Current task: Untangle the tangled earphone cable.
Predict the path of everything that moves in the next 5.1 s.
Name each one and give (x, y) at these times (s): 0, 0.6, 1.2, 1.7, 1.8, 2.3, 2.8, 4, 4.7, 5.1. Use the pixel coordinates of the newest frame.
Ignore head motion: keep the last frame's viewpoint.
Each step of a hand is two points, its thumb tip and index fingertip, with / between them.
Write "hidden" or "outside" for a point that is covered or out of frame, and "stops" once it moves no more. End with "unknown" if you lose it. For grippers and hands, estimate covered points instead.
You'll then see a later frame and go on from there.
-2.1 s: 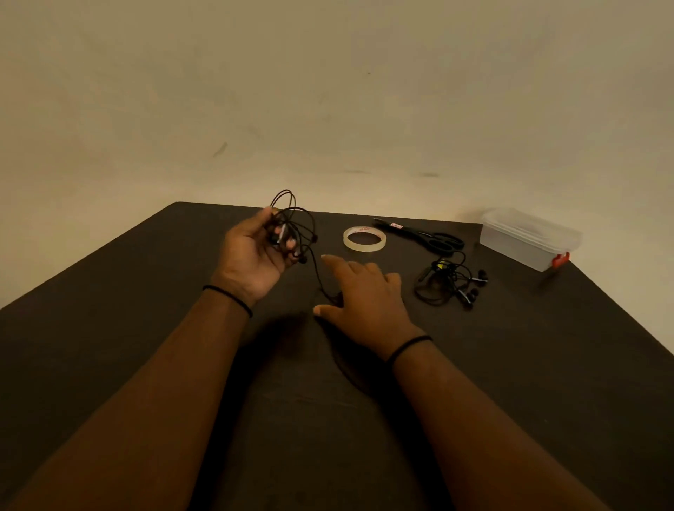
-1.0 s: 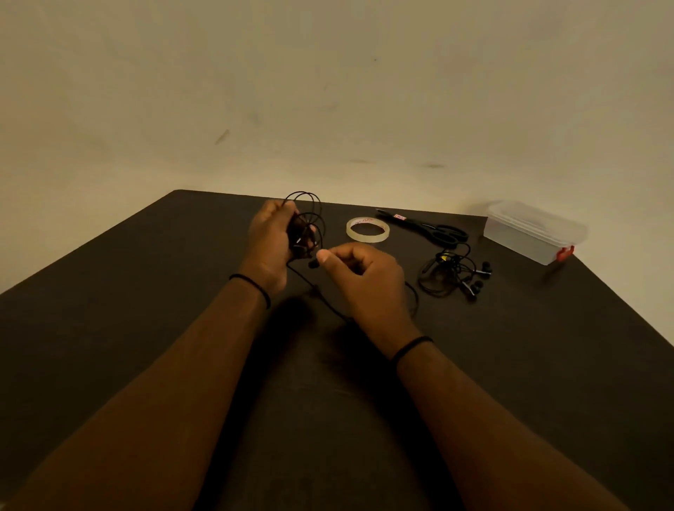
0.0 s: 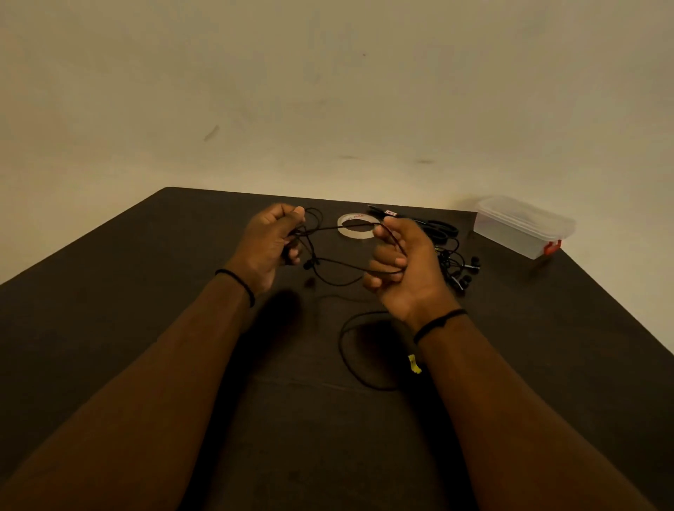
black wired earphones with yellow tag: (314, 261) (289, 257) (288, 262) (293, 258) (291, 258) (291, 256) (285, 256) (306, 257) (319, 260) (314, 267)
left hand: (301, 208)/(303, 220) (246, 208)/(249, 217) (240, 219)/(242, 228) (242, 222)/(244, 230) (237, 223)/(238, 231) (241, 207)/(247, 212) (267, 198)/(271, 207) (292, 208)/(299, 218) (320, 220)/(320, 229) (292, 220)/(293, 232)
right hand: (382, 222)/(377, 237) (390, 226)/(381, 264) (366, 267)/(386, 231) (396, 198)/(373, 204) (432, 203)/(408, 210) (365, 251)/(370, 276) (293, 281)/(290, 249) (318, 258)/(320, 223) (332, 251)/(330, 264) (333, 230)/(310, 246)

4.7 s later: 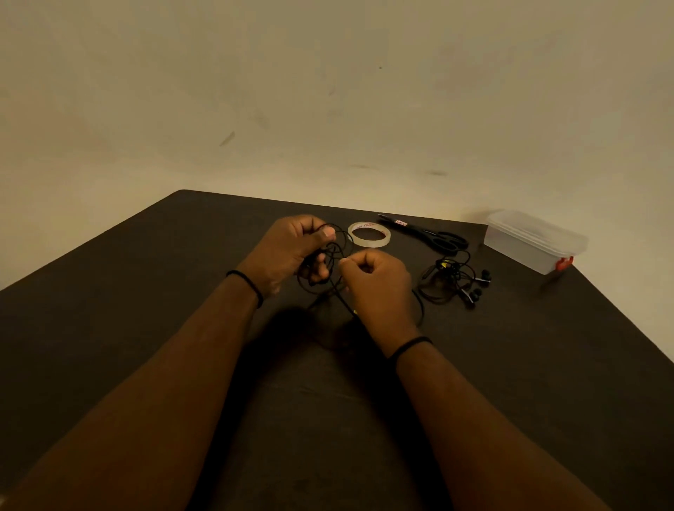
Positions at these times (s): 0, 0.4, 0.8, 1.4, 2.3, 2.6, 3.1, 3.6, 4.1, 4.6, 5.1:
black wired earphones with yellow tag: (331, 269) (326, 275) (304, 267) (330, 280) (301, 276) (331, 270) (318, 263) (284, 257) (314, 243) (329, 258) (336, 280)
left hand: (333, 229)/(333, 238) (305, 227)/(305, 240) (262, 234)/(270, 241) (332, 232)/(332, 240) (275, 211)/(280, 217) (325, 214)/(325, 223) (265, 209)/(267, 216) (248, 213)/(253, 216) (305, 204)/(308, 208) (280, 209)/(290, 225) (295, 206)/(299, 227)
right hand: (344, 260)/(342, 273) (347, 239)/(323, 254) (369, 229)/(354, 278) (347, 253)/(358, 235) (368, 245)/(383, 216) (338, 242)/(342, 251) (386, 230)/(379, 239) (371, 261)/(374, 274) (327, 258)/(336, 240) (365, 250)/(352, 259) (367, 237)/(351, 233)

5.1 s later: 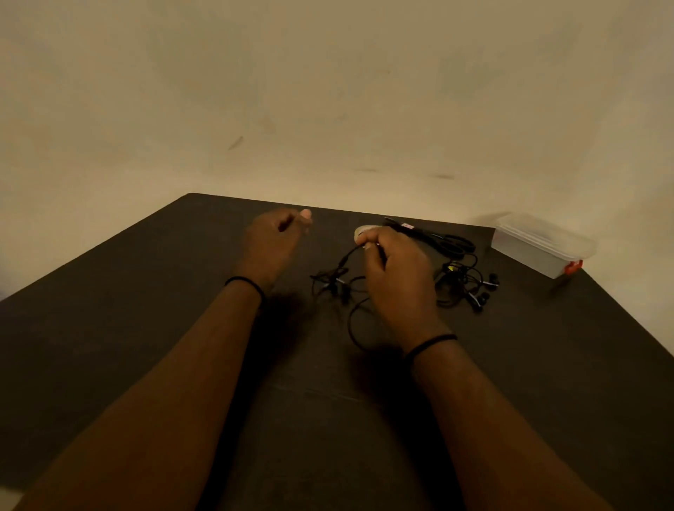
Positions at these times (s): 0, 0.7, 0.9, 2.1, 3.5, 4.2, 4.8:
black wired earphones with yellow tag: (343, 282) (352, 266) (344, 261) (349, 266) (345, 276) (336, 252) (365, 248)
left hand: (302, 209)/(306, 230) (333, 219)/(337, 233) (335, 222)/(337, 235) (345, 225)/(349, 234) (290, 211)/(294, 221) (314, 201)/(319, 211) (344, 219)/(347, 218)
right hand: (374, 240)/(358, 236) (372, 251)/(368, 236) (355, 240)/(351, 244) (351, 250)/(365, 241) (419, 241)/(411, 236) (335, 265)/(347, 268) (363, 249)/(359, 257)

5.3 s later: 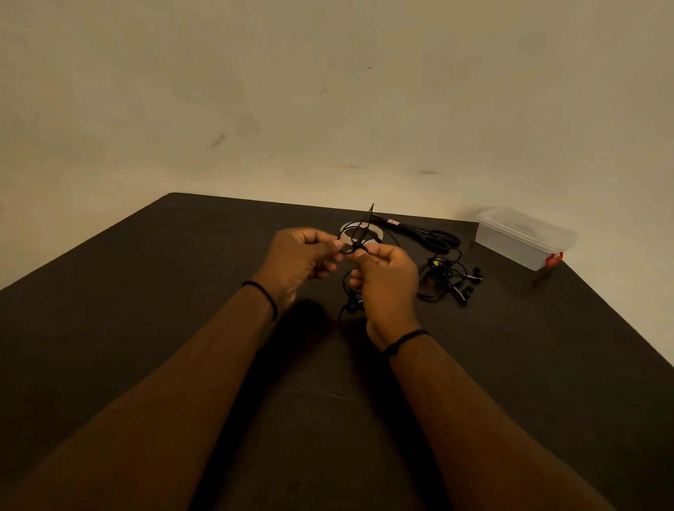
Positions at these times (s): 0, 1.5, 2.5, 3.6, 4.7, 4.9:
black wired earphones with yellow tag: (355, 251) (354, 268) (342, 268) (347, 274) (347, 207) (346, 192)
left hand: (340, 243)/(341, 244) (319, 221)/(330, 225) (278, 225)/(277, 233) (317, 216)/(329, 222) (329, 101)/(328, 108) (305, 64)/(299, 77)
right hand: (358, 252)/(365, 246) (364, 244)/(375, 232) (354, 243)/(353, 245) (345, 241)/(349, 243) (330, 67)/(336, 77) (360, 3)/(357, 27)

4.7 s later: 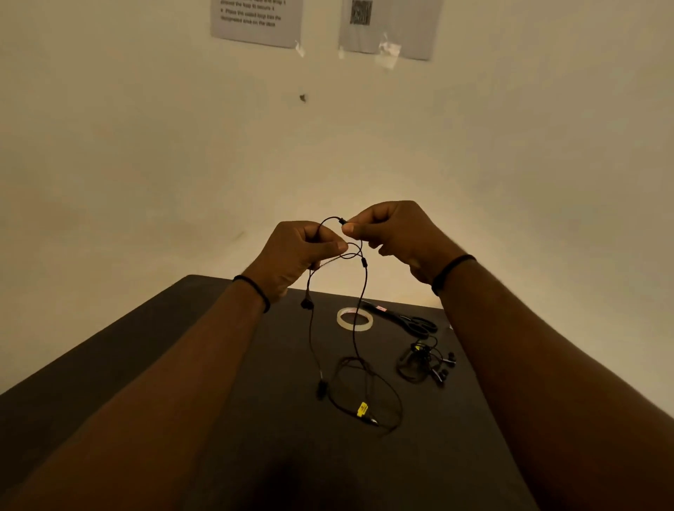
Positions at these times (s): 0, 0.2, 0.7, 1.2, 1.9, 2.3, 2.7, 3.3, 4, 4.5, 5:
black wired earphones with yellow tag: (353, 311) (352, 301) (354, 318) (372, 313) (348, 326) (369, 323) (348, 323) (366, 326) (356, 338) (374, 333) (398, 315)
left hand: (343, 243)/(341, 245) (328, 220)/(324, 227) (308, 198)/(325, 214) (310, 272)/(307, 279) (325, 250)/(329, 257) (328, 197)/(330, 203) (331, 242)/(332, 240) (347, 225)/(351, 224) (344, 220)/(345, 226) (361, 219)/(364, 217) (362, 228)/(357, 228)
right hand: (345, 227)/(348, 230) (365, 199)/(362, 208) (353, 248)/(351, 249) (381, 211)/(381, 221) (368, 210)/(370, 221) (340, 237)/(336, 240) (352, 197)/(352, 204) (366, 192)/(361, 212) (363, 204)/(358, 210) (370, 182)/(366, 201) (428, 165)/(435, 196)

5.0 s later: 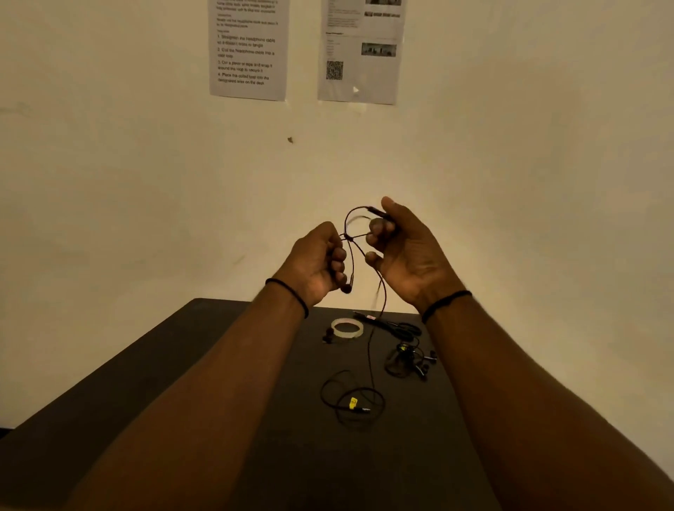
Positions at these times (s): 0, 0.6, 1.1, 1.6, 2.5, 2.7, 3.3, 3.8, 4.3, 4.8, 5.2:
black wired earphones with yellow tag: (369, 311) (349, 310) (330, 308) (329, 317) (360, 288) (361, 288) (342, 306) (333, 336) (335, 245) (333, 291) (316, 319)
left hand: (339, 247)/(335, 247) (311, 255)/(317, 248) (318, 223)/(318, 226) (320, 210)/(322, 221) (281, 291)/(288, 306) (268, 308)/(275, 321) (246, 358)/(238, 361) (329, 247)/(335, 256) (272, 247)/(275, 249) (243, 311)/(246, 306) (334, 253)/(339, 257)
right hand: (379, 200)/(385, 222) (378, 214)/(341, 227) (372, 246)/(355, 240) (328, 223)/(330, 232) (358, 194)/(363, 198) (355, 207)/(370, 209) (357, 234)/(366, 233) (345, 247)/(343, 234) (398, 243)/(399, 249) (387, 239)/(392, 245) (344, 249)/(346, 258)

